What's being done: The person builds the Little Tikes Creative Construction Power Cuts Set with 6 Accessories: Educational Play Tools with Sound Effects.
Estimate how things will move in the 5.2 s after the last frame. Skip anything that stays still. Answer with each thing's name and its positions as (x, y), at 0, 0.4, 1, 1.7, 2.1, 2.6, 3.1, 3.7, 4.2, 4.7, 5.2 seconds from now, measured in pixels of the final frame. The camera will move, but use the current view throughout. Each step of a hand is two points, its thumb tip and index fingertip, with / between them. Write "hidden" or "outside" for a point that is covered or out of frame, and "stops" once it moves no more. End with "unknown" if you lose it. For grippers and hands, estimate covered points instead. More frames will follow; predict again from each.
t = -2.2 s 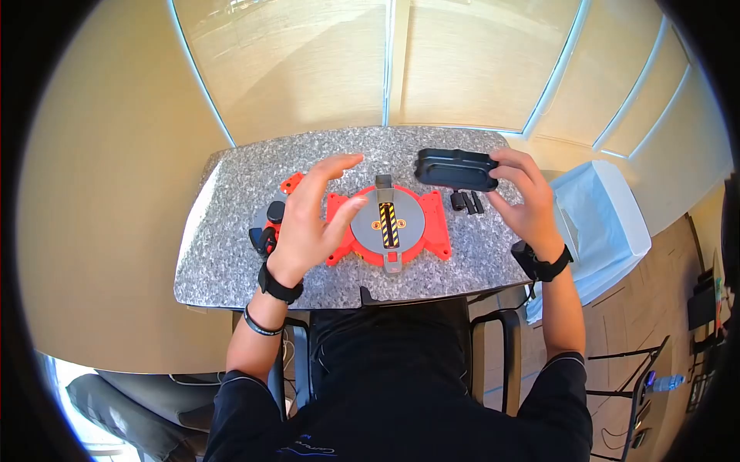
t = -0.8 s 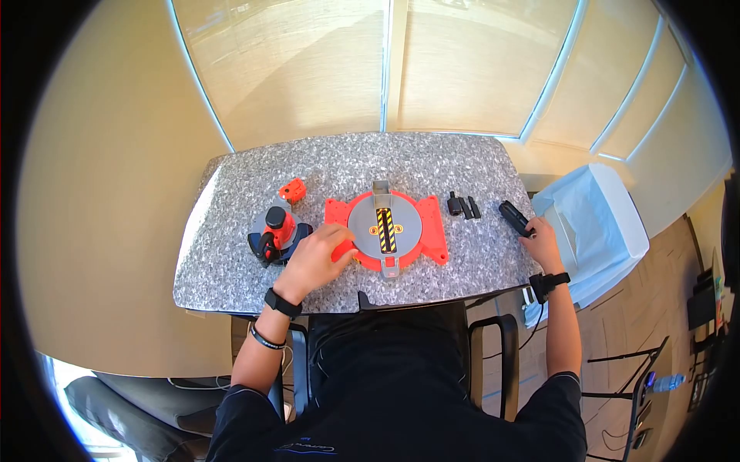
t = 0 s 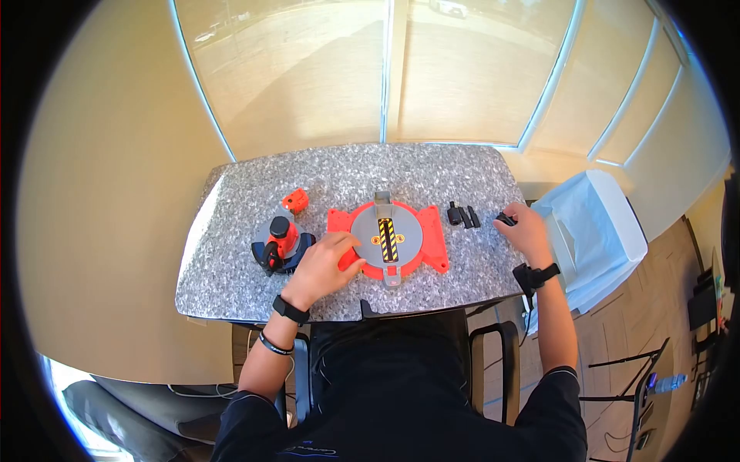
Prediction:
black knob with threaded stem: (454, 215) (454, 214) (451, 211) (437, 224) (410, 250) (398, 281) (406, 294) (405, 303) (411, 291) (416, 275) (417, 272)
red toy saw base with gray turntable: (387, 239) (387, 239) (387, 239) (387, 239) (387, 239) (388, 239) (387, 239) (387, 240) (381, 234) (377, 227) (378, 225)
left hand: (360, 259)/(357, 244) (358, 247)/(364, 237) (359, 245)/(367, 233) (373, 268)/(377, 238) (370, 272)/(375, 243) (371, 273)/(377, 244) (370, 272)/(375, 244) (372, 274)/(376, 245) (379, 271)/(373, 242) (371, 266)/(370, 237) (372, 264)/(371, 238)
right hand: (496, 220)/(508, 212) (457, 214)/(468, 207) (451, 218)/(462, 212) (439, 235)/(448, 224) (412, 264)/(424, 249) (398, 290)/(409, 277) (404, 302)/(413, 289) (403, 310)/(415, 300) (410, 297)/(420, 287) (416, 282)/(427, 272) (414, 283)/(422, 267)

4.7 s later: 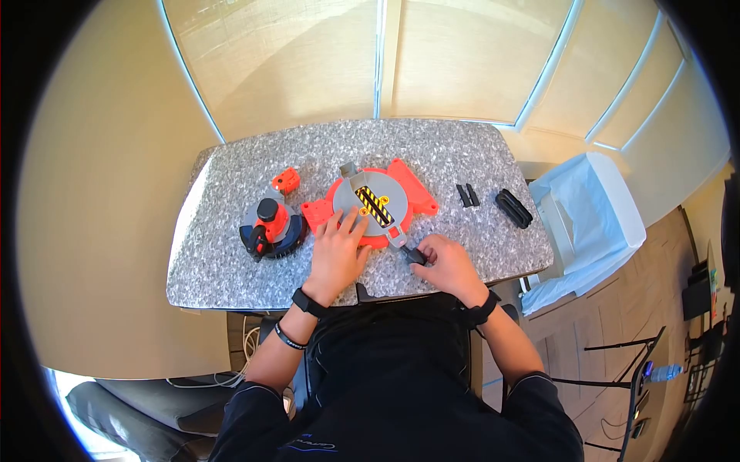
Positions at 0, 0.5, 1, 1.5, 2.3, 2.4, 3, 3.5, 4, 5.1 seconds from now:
right hand: (414, 263)/(425, 252) (412, 264)/(420, 248) (408, 263)/(412, 242) stops

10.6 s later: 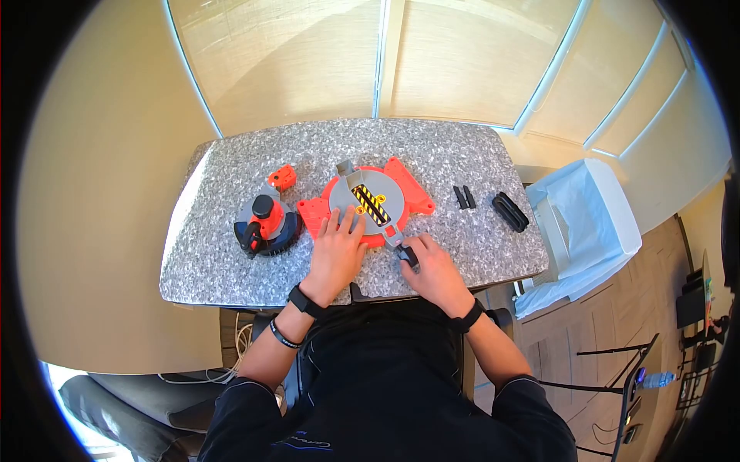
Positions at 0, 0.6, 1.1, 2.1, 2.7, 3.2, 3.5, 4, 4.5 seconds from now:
right hand: (404, 261)/(406, 242) (402, 261)/(405, 238) (403, 259)/(406, 240) (401, 262)/(404, 238) (401, 261)/(404, 238) (403, 261)/(407, 238) (409, 264)/(411, 240) (401, 247)/(411, 231) (421, 231)/(432, 215)

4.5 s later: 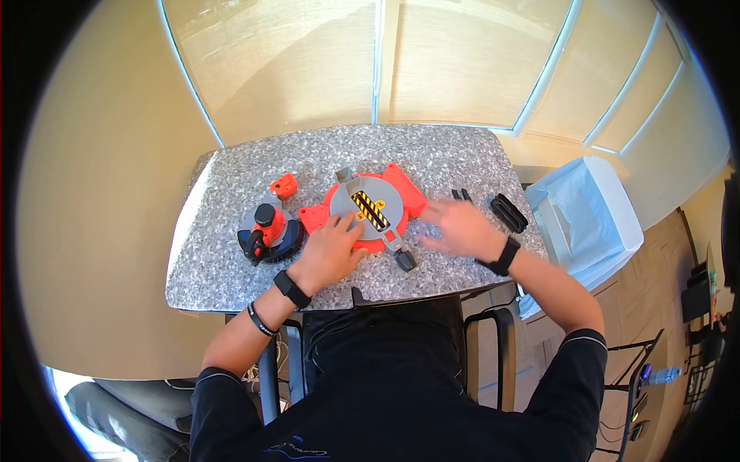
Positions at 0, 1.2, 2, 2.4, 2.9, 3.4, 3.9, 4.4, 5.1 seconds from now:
right hand: (419, 235)/(430, 219) (401, 269)/(408, 247) stops

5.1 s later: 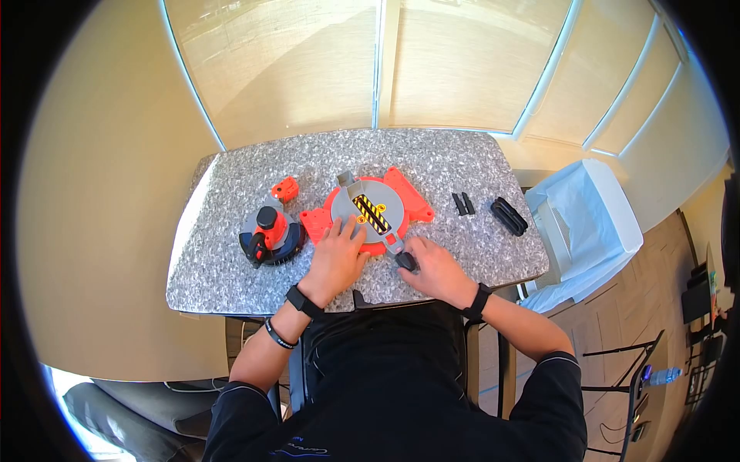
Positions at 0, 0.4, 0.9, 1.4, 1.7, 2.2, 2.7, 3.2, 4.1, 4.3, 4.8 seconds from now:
right hand: (402, 267)/(409, 248) (401, 267)/(409, 249) (404, 266)/(410, 249) (404, 265)/(409, 248) (402, 266)/(408, 246) (403, 263)/(408, 246) (401, 267)/(414, 255) (402, 263)/(415, 258) (405, 257)/(414, 252) (414, 236)/(421, 229) (430, 221)/(431, 206)

